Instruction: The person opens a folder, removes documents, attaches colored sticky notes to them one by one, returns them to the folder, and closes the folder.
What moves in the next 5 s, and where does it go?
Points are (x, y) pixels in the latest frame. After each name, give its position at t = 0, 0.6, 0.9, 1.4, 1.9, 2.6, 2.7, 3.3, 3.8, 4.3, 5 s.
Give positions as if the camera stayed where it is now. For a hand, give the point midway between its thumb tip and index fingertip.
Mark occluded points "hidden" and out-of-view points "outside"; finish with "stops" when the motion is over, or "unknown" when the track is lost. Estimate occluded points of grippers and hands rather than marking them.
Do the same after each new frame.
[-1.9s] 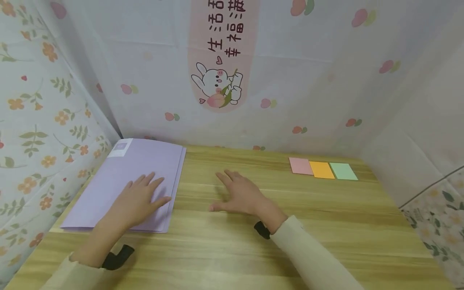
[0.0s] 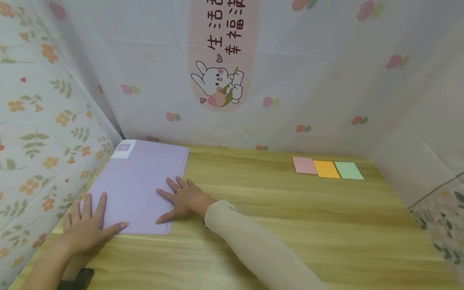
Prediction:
purple folder: (138, 186) (153, 188) (166, 189) (185, 192) (207, 191) (238, 193) (241, 193) (251, 192) stops
left hand: (115, 206) (133, 209) (143, 210) (170, 209) (196, 208) (228, 215) (232, 215) (243, 218) unknown

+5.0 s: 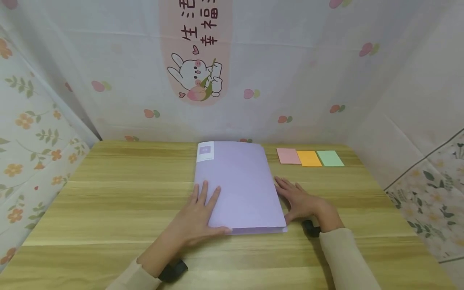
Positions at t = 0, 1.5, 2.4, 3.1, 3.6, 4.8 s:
purple folder: (236, 185) (206, 185) (197, 183) (193, 185) stops
left hand: (226, 209) (184, 216) (121, 175) (123, 195) (128, 202) (149, 198)

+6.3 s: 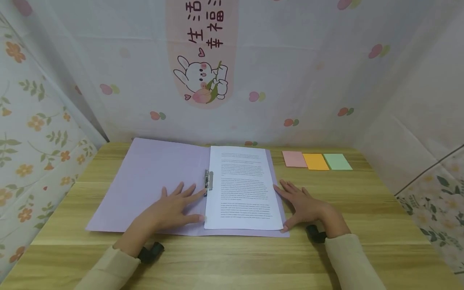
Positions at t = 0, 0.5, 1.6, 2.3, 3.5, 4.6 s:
left hand: (206, 204) (207, 207) (208, 192) (204, 167) (204, 190) (200, 203)

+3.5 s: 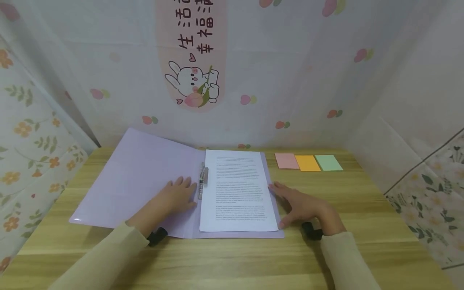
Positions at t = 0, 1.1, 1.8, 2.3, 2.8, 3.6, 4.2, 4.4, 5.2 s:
purple folder: (190, 191) (181, 193) (154, 194) (130, 190) (121, 192) (93, 184) stops
left hand: (197, 194) (193, 206) (169, 210) (145, 206) (139, 208) (116, 201) (124, 195) (149, 195) (210, 187)
right hand: (275, 206) (233, 217) unknown

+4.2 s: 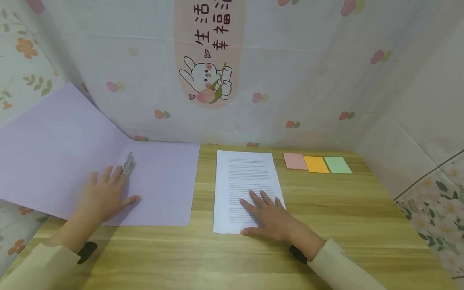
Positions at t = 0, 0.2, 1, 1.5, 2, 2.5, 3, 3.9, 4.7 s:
stack of printed white documents: (248, 191) (246, 191) (241, 192) (237, 192) stops
pink sticky note pad: (294, 161) (294, 161) (294, 161) (294, 161) (294, 161) (293, 160) (293, 160) (290, 162) (285, 165)
left hand: (135, 188) (159, 189) (219, 184) stops

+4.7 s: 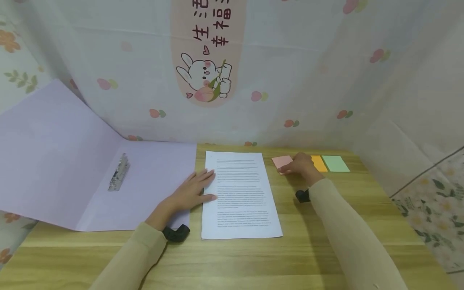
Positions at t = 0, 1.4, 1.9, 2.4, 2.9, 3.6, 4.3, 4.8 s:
pink sticky note pad: (283, 164) (281, 166) (273, 172) (258, 175) (258, 175) (260, 173) (261, 176) (254, 176)
right hand: (290, 166) (288, 162) (274, 169) (261, 171) (259, 171) (263, 160) (263, 159) (258, 169)

